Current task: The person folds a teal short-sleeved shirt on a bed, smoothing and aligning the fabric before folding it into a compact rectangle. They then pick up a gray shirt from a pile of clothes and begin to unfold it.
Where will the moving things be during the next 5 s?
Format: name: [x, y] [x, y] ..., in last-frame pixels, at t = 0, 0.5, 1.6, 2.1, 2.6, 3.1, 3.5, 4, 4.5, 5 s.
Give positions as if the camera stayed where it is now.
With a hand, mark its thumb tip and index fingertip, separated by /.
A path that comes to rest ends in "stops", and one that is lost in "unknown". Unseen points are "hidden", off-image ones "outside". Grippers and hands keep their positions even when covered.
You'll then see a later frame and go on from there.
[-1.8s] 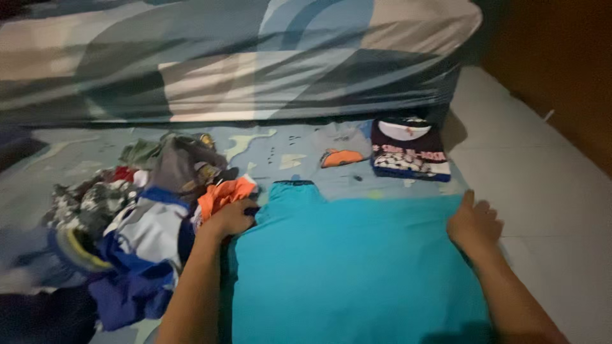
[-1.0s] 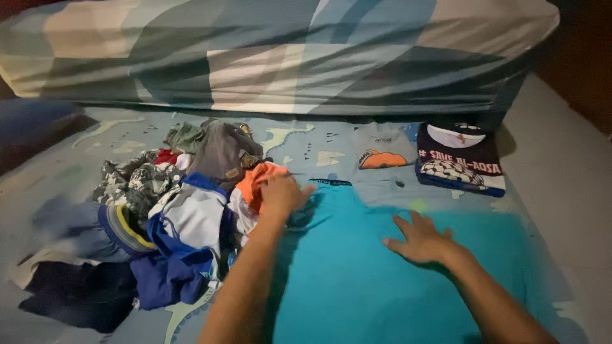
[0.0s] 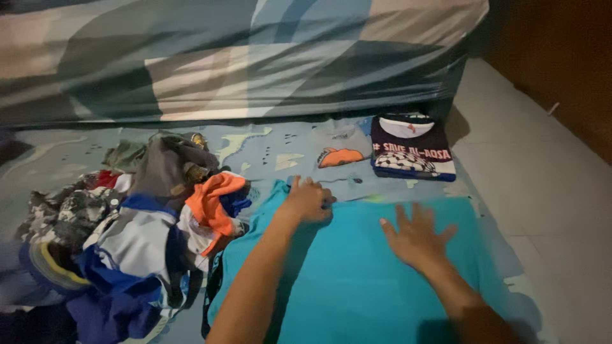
teal short-sleeved shirt: [363, 277] [363, 273] [363, 278] [362, 280] [361, 283] [362, 281] [364, 277] [358, 280] [356, 276] [357, 265]
left hand: [327, 211]/[330, 203] [323, 200]/[314, 188] [265, 208]/[258, 204] [250, 242]/[241, 232] [238, 239]/[235, 228] [250, 236]/[236, 222] [268, 216]/[253, 221] [255, 211]/[247, 210] [282, 225]/[274, 220] [282, 224]/[268, 217]
right hand: [384, 222]/[402, 205] [400, 220]/[426, 202] [350, 234]/[369, 211] [351, 236]/[370, 213] [351, 237]/[370, 214] [351, 237]/[371, 214] [351, 236]/[371, 212] [350, 235]/[369, 211] [305, 199]/[318, 184] [313, 184]/[319, 175]

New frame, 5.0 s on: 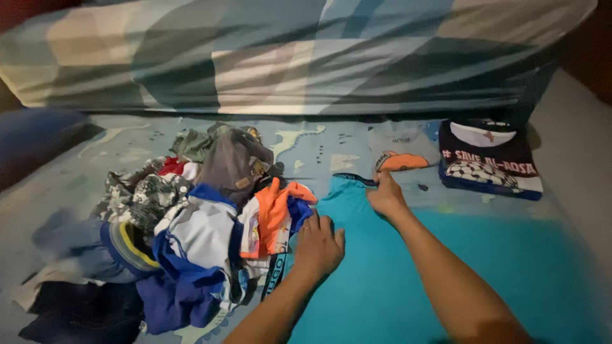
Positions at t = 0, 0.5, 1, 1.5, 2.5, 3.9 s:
teal short-sleeved shirt: [421, 285] [416, 279] [414, 280] [413, 276] [424, 294] [445, 317]
left hand: [341, 232]/[326, 222] [339, 231]/[323, 221] [337, 231]/[322, 223] [335, 233]/[321, 210] [314, 211]/[308, 202] [290, 305]/[254, 298]
right hand: [371, 191]/[377, 182] [328, 183]/[341, 181] [334, 165]/[343, 170] [341, 168]/[356, 170] [419, 244]/[435, 222] [611, 342]/outside

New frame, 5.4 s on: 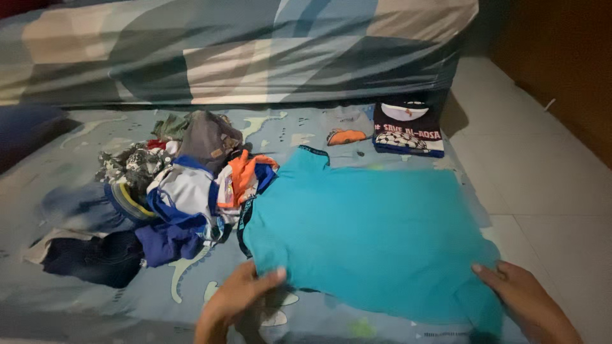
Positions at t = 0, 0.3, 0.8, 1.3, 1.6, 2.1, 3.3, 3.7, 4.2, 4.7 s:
teal short-sleeved shirt: [363, 234] [366, 233] [363, 238] [364, 240] [363, 245] [366, 245] [355, 245] [355, 240] [352, 240] [350, 238]
left hand: [281, 273]/[283, 280] [272, 260]/[278, 256] [273, 268]/[269, 278] [267, 287]/[259, 281] [266, 294]/[259, 295] [260, 302]/[258, 316] [236, 217]/[239, 230] [242, 223]/[243, 226] [243, 248]/[247, 239] [239, 238]/[244, 227]
right hand: [476, 263]/[488, 281] [483, 260]/[498, 271] [493, 275]/[502, 283] [518, 305]/[525, 305] [499, 331]/[503, 330] [511, 326]/[520, 315] outside/[278, 330] [286, 292]/[284, 268] [283, 264]/[288, 242] [279, 273]/[284, 248]

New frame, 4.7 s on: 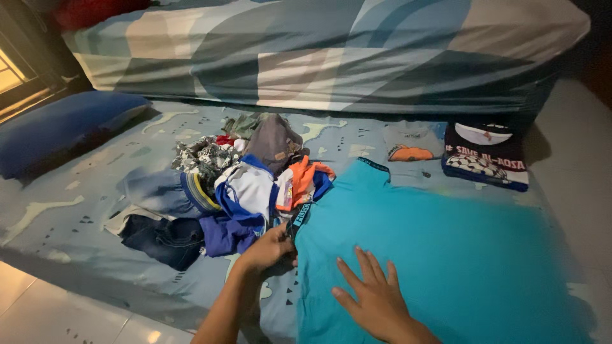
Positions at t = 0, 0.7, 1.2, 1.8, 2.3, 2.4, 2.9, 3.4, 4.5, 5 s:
left hand: [298, 246]/[303, 236] [306, 253]/[313, 250] [294, 240]/[305, 238] [313, 250]/[319, 243] [303, 238]/[303, 230] [310, 240]/[315, 231] [309, 214]/[315, 222] [312, 209]/[321, 217] [305, 239]/[305, 242] [299, 204]/[290, 206]
right hand: [337, 291]/[341, 264] [338, 289]/[342, 265] [338, 289]/[343, 266] [337, 289]/[342, 267] [336, 292]/[343, 265] [336, 292]/[343, 266] [332, 260]/[344, 235] [332, 263]/[343, 235] [331, 265]/[336, 238] [345, 242]/[350, 233]

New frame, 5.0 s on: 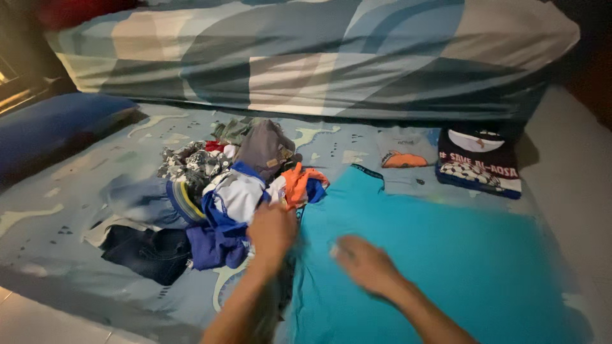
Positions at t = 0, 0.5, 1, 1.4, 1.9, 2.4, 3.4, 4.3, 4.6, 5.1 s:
teal short-sleeved shirt: [416, 277] [415, 273] [411, 267] [409, 271] [408, 269] [409, 274] [414, 298] [419, 296] stops
left hand: [289, 212]/[280, 214] [358, 216]/[338, 203] [323, 198]/[315, 193] [323, 195]/[320, 188] [320, 190]/[321, 190] [323, 186]/[323, 188] [322, 218]/[313, 211] [319, 208]/[315, 208] [317, 213]/[317, 202] [325, 222]/[316, 224]
right hand: [336, 251]/[341, 241] [452, 222]/[466, 208] [507, 215]/[513, 202] [508, 212]/[509, 207] [508, 210]/[512, 204] [519, 217]/[527, 212] [534, 260]/[534, 255] [381, 217]/[389, 215] [380, 215]/[383, 213] [379, 231]/[379, 219]

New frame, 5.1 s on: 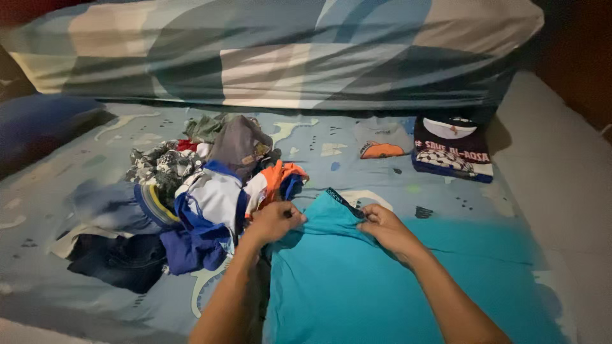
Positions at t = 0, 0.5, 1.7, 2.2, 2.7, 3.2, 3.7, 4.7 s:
teal short-sleeved shirt: [400, 287] [402, 287] [398, 285] [397, 285] [395, 283] [404, 291] [407, 294] [411, 293]
left hand: [304, 220]/[296, 222] [308, 217]/[305, 217] [289, 214]/[296, 204] [297, 205]/[284, 208] [293, 195]/[281, 187] [320, 238]/[326, 227] [309, 232]/[312, 225] [399, 248]/[400, 230]
right hand: [358, 226]/[359, 213] [351, 225]/[353, 212] [328, 225]/[332, 200] [313, 234]/[314, 229] [330, 242]/[326, 230] [499, 263]/[490, 242] [521, 258]/[515, 249] [539, 254]/[530, 239]

